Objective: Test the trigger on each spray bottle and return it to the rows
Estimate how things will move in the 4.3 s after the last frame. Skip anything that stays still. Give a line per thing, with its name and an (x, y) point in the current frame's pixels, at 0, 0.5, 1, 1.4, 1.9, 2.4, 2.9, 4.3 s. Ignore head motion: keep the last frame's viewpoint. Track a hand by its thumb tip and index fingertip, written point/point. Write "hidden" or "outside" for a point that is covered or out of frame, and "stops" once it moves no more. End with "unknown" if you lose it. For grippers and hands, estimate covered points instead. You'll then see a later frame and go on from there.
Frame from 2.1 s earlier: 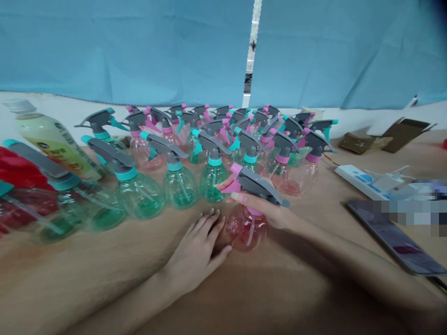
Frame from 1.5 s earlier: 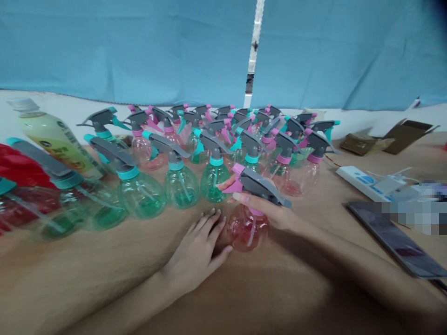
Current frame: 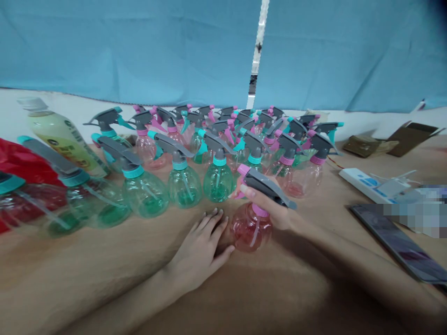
right hand: (241, 190)/(242, 199) (241, 193)/(243, 199) (242, 197)/(234, 192) (241, 198)/(237, 196) (240, 198)/(236, 194) (241, 199)/(235, 193) stops

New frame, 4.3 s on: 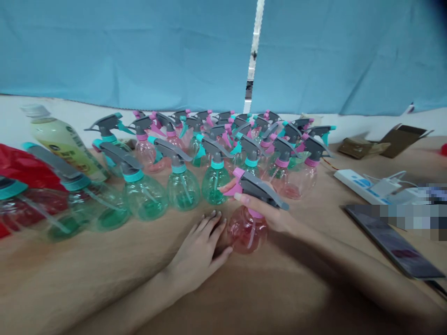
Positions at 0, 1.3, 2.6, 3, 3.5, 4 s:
pink spray bottle with grey head: (250, 221) (275, 223) (320, 170) (320, 169) (322, 175) (322, 175)
left hand: (229, 247)/(225, 225) (228, 240)/(225, 217) (284, 231)/(283, 210) (284, 231)/(284, 210) (283, 232)/(282, 213) (232, 247)/(232, 225)
right hand: (236, 198)/(229, 195) (276, 232)/(274, 214) (335, 156)/(332, 162) (333, 158)/(331, 157) (338, 199)/(346, 181) (253, 242)/(247, 225)

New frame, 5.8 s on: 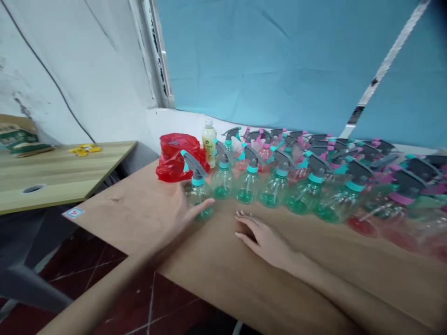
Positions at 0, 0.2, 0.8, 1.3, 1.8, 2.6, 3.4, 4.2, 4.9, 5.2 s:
green spray bottle with grey head: (200, 193) (241, 209) (368, 225) (378, 226) (375, 215) (366, 215) (368, 217) (375, 215) (373, 216) (371, 217)
left hand: (211, 198)/(195, 183) (248, 221)/(230, 193) (364, 255)/(341, 218) (361, 260)/(338, 208) (317, 245)/(316, 216) (309, 241)/(308, 223) stops
right hand: (240, 235)/(234, 219) (257, 247)/(257, 216) (343, 213)/(339, 188) (348, 197)/(338, 188) (342, 197)/(333, 189) (347, 203)/(336, 191) (349, 194)/(342, 199) (350, 197)/(343, 188) (346, 200)/(338, 182) (345, 202)/(336, 186)

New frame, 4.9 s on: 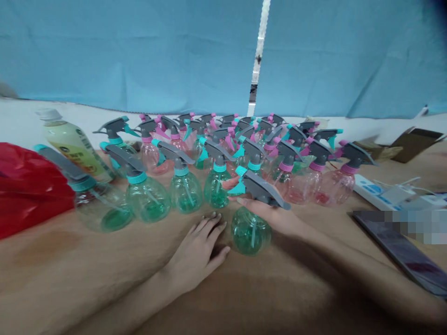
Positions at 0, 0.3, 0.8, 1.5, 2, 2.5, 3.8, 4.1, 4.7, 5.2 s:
right hand: (238, 201)/(228, 182) (239, 202)/(228, 186) (240, 203)/(226, 185) (237, 195)/(240, 199) (239, 197)/(240, 201) (240, 202)/(229, 184) (245, 204)/(232, 196) unknown

